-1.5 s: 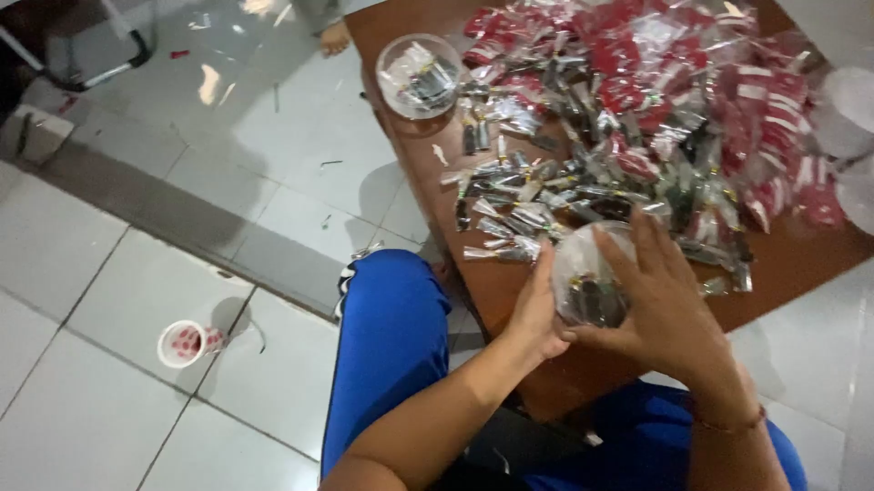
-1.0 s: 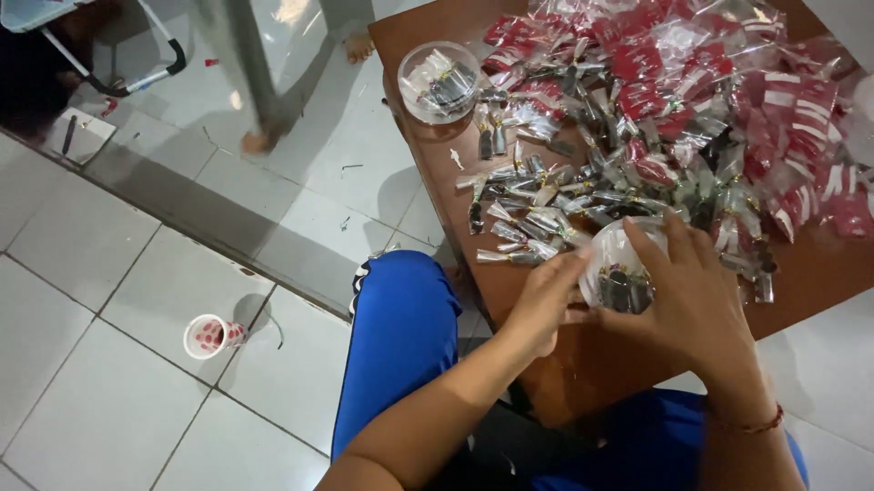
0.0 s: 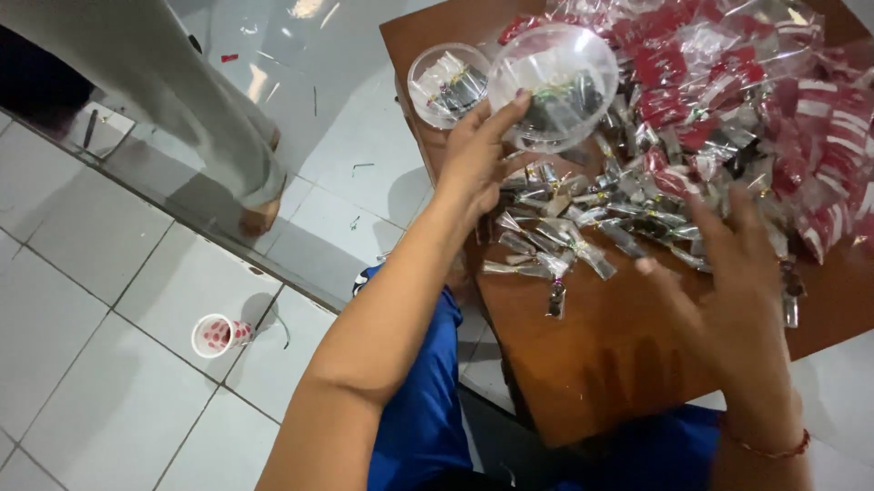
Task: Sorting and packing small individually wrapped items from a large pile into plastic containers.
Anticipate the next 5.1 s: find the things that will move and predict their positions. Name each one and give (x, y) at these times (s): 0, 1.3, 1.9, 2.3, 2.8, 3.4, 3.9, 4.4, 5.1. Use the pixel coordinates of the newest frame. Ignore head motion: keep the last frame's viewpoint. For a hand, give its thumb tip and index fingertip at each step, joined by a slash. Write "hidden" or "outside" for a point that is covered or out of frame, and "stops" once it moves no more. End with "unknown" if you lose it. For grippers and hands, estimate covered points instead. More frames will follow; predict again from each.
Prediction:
clear round container filled with dark packets: (552, 87) (441, 63) (441, 66) (439, 62) (444, 71) (449, 57) stops
left hand: (526, 99)/(512, 99) (425, 61)/(415, 100) (427, 65)/(431, 93) (422, 62)/(425, 105) (427, 65)/(409, 95) (443, 57)/(393, 49) (553, 86)/(503, 51) (580, 113)/(549, 85) (607, 127)/(634, 146)
right hand: (647, 267)/(691, 195) (531, 310)/(523, 286) (530, 313)/(521, 285) (529, 313)/(521, 285) (533, 312)/(521, 288) (644, 257)/(639, 262) outside outside (850, 205)/outside

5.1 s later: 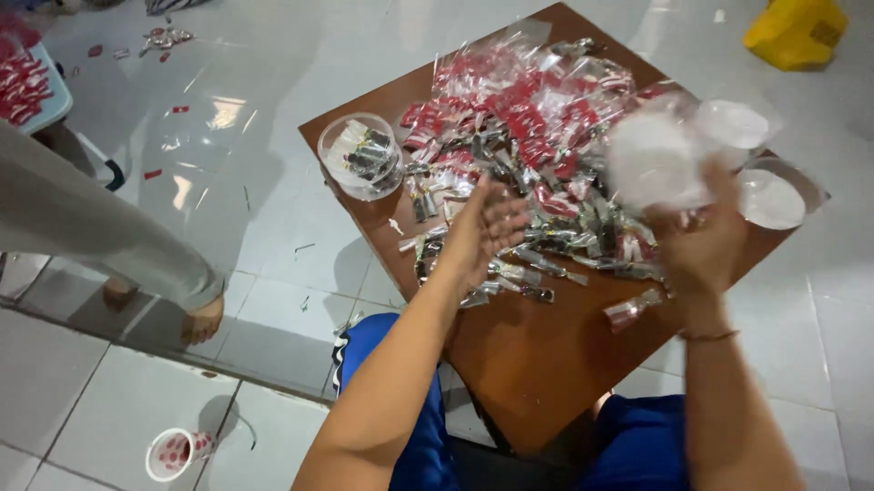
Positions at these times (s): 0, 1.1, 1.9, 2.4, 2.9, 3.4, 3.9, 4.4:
clear round container with white liner: (658, 164) (530, 279) (551, 295) (538, 291) (542, 291) (543, 298) (541, 284) (541, 277)
clear round plastic lid: (655, 155) (528, 278) (545, 298) (538, 292) (540, 293) (539, 300) (542, 287) (541, 278)
left hand: (482, 178)/(511, 187) (496, 256)/(534, 262) (497, 244)/(574, 265) (499, 276)/(515, 242) (499, 258)/(557, 262) (509, 246)/(567, 265) (503, 272)/(546, 263) (504, 265)/(544, 262)
right hand: (654, 199)/(705, 160) (504, 323)/(529, 235) (527, 344)/(543, 255) (527, 308)/(554, 241) (514, 324)/(544, 245) (520, 348)/(532, 266) (529, 295)/(556, 230) (513, 306)/(549, 235)

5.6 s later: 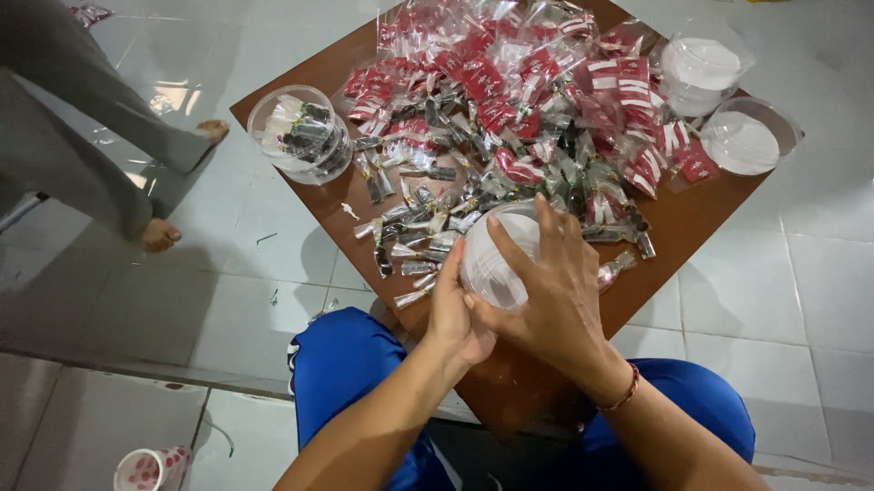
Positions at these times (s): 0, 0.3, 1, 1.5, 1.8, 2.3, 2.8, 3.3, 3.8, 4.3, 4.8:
left hand: (461, 239)/(509, 235) (462, 235)/(505, 239) (453, 231)/(517, 227) (457, 215)/(482, 226) (458, 230)/(499, 242) (464, 224)/(510, 240) (441, 215)/(509, 241) (450, 231)/(495, 243) (460, 228)/(503, 240) (441, 217)/(505, 246) (454, 230)/(489, 237)
right hand: (473, 297)/(491, 223) (477, 304)/(485, 229) (499, 273)/(523, 198) (469, 306)/(507, 206) (466, 308)/(492, 219) (472, 325)/(476, 238) (488, 285)/(503, 209) (468, 297)/(506, 216) (464, 316)/(482, 232) (479, 323)/(484, 234) (468, 298)/(499, 219)

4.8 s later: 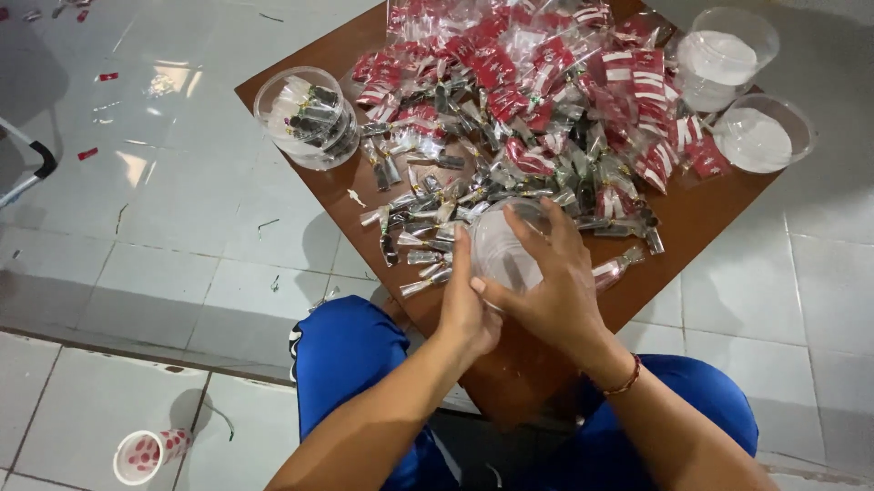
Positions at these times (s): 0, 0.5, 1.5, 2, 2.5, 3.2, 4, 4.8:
clear round container with white liner: (511, 251) (507, 261) (517, 246) (505, 250) (504, 250) (501, 253) (503, 267) (504, 256)
clear round plastic lid: (512, 251) (508, 263) (531, 247) (522, 251) (521, 254) (517, 256) (519, 270) (737, 180)
left hand: (462, 219)/(496, 228) (468, 213)/(516, 229) (474, 204)/(524, 229) (468, 202)/(506, 219) (460, 209)/(503, 217) (461, 215)/(498, 224) (465, 221)/(504, 236) (446, 216)/(497, 216)
right hand: (474, 288)/(508, 209) (474, 317)/(486, 230) (488, 301)/(506, 215) (469, 309)/(496, 209) (469, 308)/(496, 210) (469, 310)/(491, 217) (491, 338)/(481, 250) (847, 147)/(772, 126)

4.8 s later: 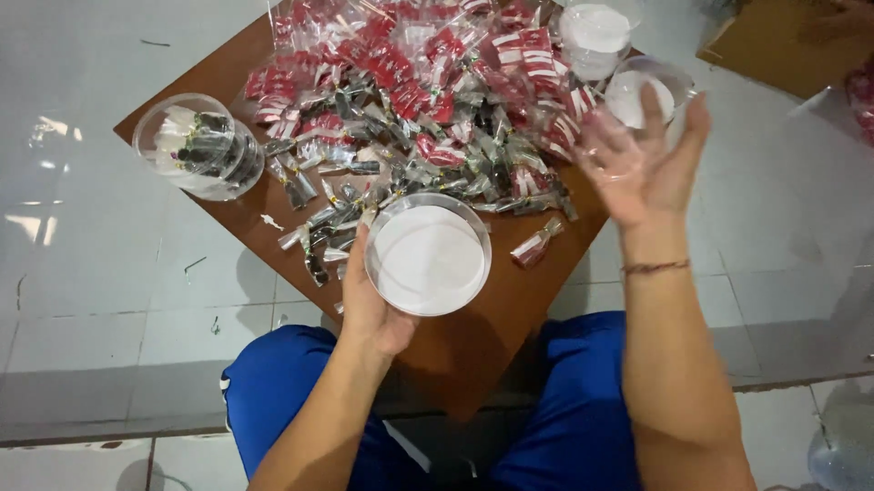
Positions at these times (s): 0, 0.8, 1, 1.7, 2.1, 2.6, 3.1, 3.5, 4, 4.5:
clear round container with white liner: (427, 254) (416, 240) (421, 236) (417, 233) (415, 233) (438, 230) (441, 232) (448, 237) (452, 238) (397, 212)
clear round plastic lid: (617, 143) (597, 171) (589, 177) stops
dark wrapped packet with gold tie: (519, 205) (519, 205) (519, 205) (496, 217) (490, 212) (379, 249) (376, 268) (405, 264) (381, 286) (354, 253)
left hand: (361, 226)/(415, 216) (352, 222)/(393, 220) (344, 223)/(393, 218) (367, 225)/(387, 224) (363, 225)/(382, 224) (392, 224)/(413, 223) (398, 227)/(411, 229) (411, 228)/(415, 241) (403, 227)/(421, 235) (346, 218)/(369, 217)
right hand: (700, 98)/(641, 88) (637, 138)/(657, 165) (612, 141)/(620, 158) (522, 218)/(503, 205) (493, 216)/(485, 208) (436, 266)/(428, 236) (429, 265)/(416, 247) (439, 265)/(433, 241) (428, 263)/(415, 254) (522, 199)/(518, 187)

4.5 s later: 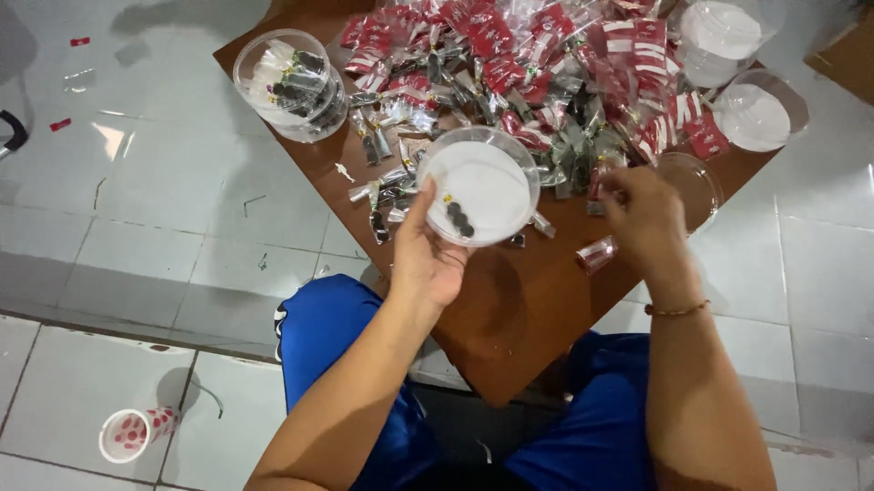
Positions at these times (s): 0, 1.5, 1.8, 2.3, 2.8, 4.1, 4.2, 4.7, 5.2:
clear round container with white liner: (478, 185) (528, 231) (530, 234) (527, 231) (476, 191) (511, 224) (508, 220) (509, 242) (515, 250)
dark wrapped packet with gold tie: (456, 214) (511, 254) (508, 259) (505, 254) (458, 220) (492, 249) (492, 244) (492, 257) (485, 265)
dark wrapped packet with gold tie: hidden (528, 246) (526, 252) (518, 247) (471, 211) (503, 245) (499, 242) (503, 264) (505, 266)
dark wrapped packet with purple tie: hidden hidden hidden hidden hidden (594, 188) (583, 201) (524, 253) (520, 261)
left hand: (428, 181)/(447, 186) (501, 219)/(499, 221) (500, 215)/(500, 222) (494, 215)/(494, 225) (437, 185)/(447, 192) (496, 229)/(482, 215) (492, 227)/(473, 212) (498, 253)/(483, 230) (504, 263)/(485, 236)
right hand: (603, 198)/(601, 185) (521, 251)/(528, 195) (512, 245)/(512, 188) (525, 244)/(515, 207) (571, 202)/(577, 181) (576, 214)/(584, 189) (572, 221)/(581, 205) (535, 260)/(523, 230) (531, 259)/(514, 250)

